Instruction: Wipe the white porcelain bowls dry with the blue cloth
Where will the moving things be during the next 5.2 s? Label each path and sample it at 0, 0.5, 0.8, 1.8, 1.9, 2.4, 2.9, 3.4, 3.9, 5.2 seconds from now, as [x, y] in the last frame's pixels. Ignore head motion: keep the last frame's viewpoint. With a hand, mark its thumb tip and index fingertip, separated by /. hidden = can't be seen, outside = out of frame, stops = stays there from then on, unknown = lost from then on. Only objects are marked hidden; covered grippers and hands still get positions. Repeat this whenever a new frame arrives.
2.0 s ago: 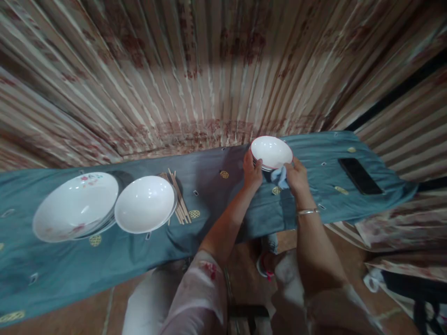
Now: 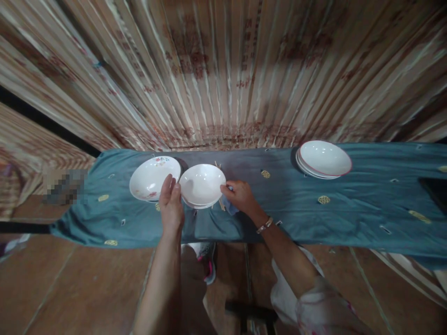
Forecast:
white bowl with red flower print: [202, 183] [233, 174] [239, 178] [254, 193] [255, 194] [257, 194] [256, 192] stops
small blue cloth: [230, 204] [262, 200] [274, 202] [257, 190] [258, 192] [256, 206] [244, 187] [247, 181] [257, 191] [242, 185]
left hand: [179, 183]/[171, 174] [218, 187]/[205, 168] [234, 191]/[214, 171] [250, 201]/[238, 183] [251, 202]/[239, 184] [250, 199]/[244, 183] [247, 197]/[240, 183] stops
right hand: [221, 186]/[225, 197] [254, 179]/[263, 192] [265, 179]/[270, 193] [263, 193]/[258, 191] [264, 196]/[259, 196] [254, 209]/[246, 205] [248, 198]/[239, 183] [251, 194]/[246, 178] [264, 196]/[257, 194] [249, 198]/[239, 180]

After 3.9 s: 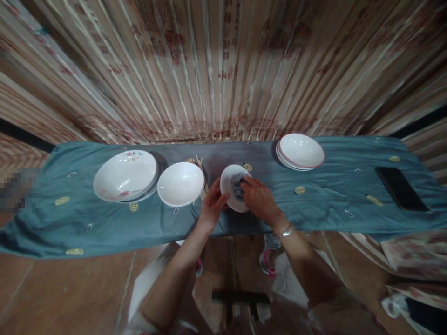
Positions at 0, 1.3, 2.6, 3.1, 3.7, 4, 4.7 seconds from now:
small blue cloth: [239, 185] [223, 180] [234, 200] [227, 189] [226, 180] [230, 177] [241, 181]
right hand: [245, 191]/[239, 189] [230, 193]/[220, 176] [237, 195]/[225, 197] [232, 194]/[218, 186] [232, 190]/[224, 173] [236, 189]/[228, 174] [245, 187]/[242, 185]

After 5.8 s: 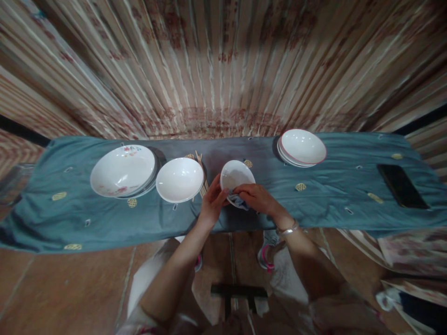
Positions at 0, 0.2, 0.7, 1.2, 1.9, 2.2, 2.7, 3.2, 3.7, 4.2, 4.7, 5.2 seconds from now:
small blue cloth: [237, 199] [235, 198] [228, 183] [231, 172] [242, 175] [246, 181] [244, 192] [244, 206] [232, 194] [227, 180] [231, 178] [236, 181]
right hand: [239, 193]/[230, 197] [236, 193]/[225, 194] [230, 189]/[221, 178] [234, 183]/[229, 167] [246, 182]/[242, 175] [250, 185]/[248, 187] [248, 190]/[248, 196] [241, 195]/[232, 199] [235, 196]/[221, 188] [229, 193]/[221, 178] [234, 191]/[228, 178] [239, 190]/[233, 185]

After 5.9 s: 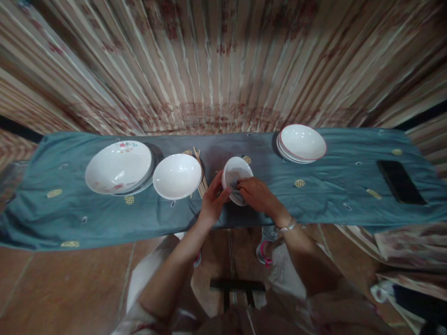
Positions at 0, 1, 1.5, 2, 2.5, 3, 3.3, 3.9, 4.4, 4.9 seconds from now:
small blue cloth: [236, 187] [231, 182] [230, 174] [233, 174] [235, 180] [237, 189] [238, 192] [231, 183] [230, 177] [237, 185]
right hand: [240, 187]/[236, 195] [232, 187]/[221, 178] [232, 185]/[226, 168] [237, 183]/[231, 172] [241, 185]/[233, 183] [241, 187]/[232, 190] [239, 189]/[228, 190] [234, 188]/[221, 181] [236, 189]/[228, 178] [240, 189]/[233, 188]

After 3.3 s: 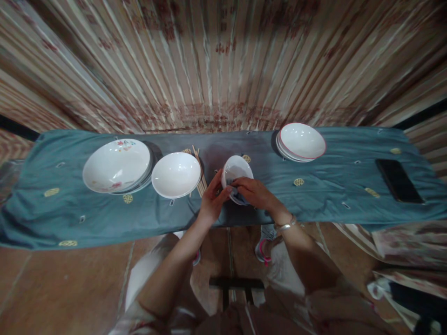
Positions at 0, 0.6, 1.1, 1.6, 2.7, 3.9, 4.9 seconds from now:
small blue cloth: [237, 191] [230, 182] [229, 176] [236, 184] [232, 178] [242, 177] [244, 186]
right hand: [238, 187]/[228, 189] [233, 187]/[220, 180] [235, 187]/[227, 177] [239, 188]/[232, 187] [234, 181]/[226, 169] [245, 183]/[241, 185] [238, 192]/[232, 186]

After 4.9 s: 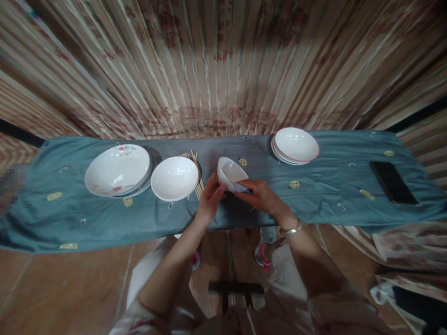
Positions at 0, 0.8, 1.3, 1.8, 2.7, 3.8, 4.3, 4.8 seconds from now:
white bowl with red flower print: [232, 175] [226, 184] [225, 180] [218, 181] [223, 178] [223, 178] [224, 178] [228, 178]
small blue cloth: [241, 189] [242, 180] [240, 170] [222, 169] [241, 165] [239, 163] [243, 171] [247, 170]
left hand: [224, 185]/[217, 173] [234, 195]/[230, 193] [224, 177]/[221, 183] [218, 179]/[217, 183] [215, 181]/[213, 185] [212, 177]/[215, 178] [212, 178]/[214, 179] [217, 180]/[219, 181]
right hand: [235, 195]/[229, 189] [239, 185]/[240, 183] [240, 178]/[235, 159] [224, 184]/[217, 163] [242, 163]/[236, 155] [241, 167]/[235, 156] [246, 170]/[239, 161] [248, 165]/[240, 160]

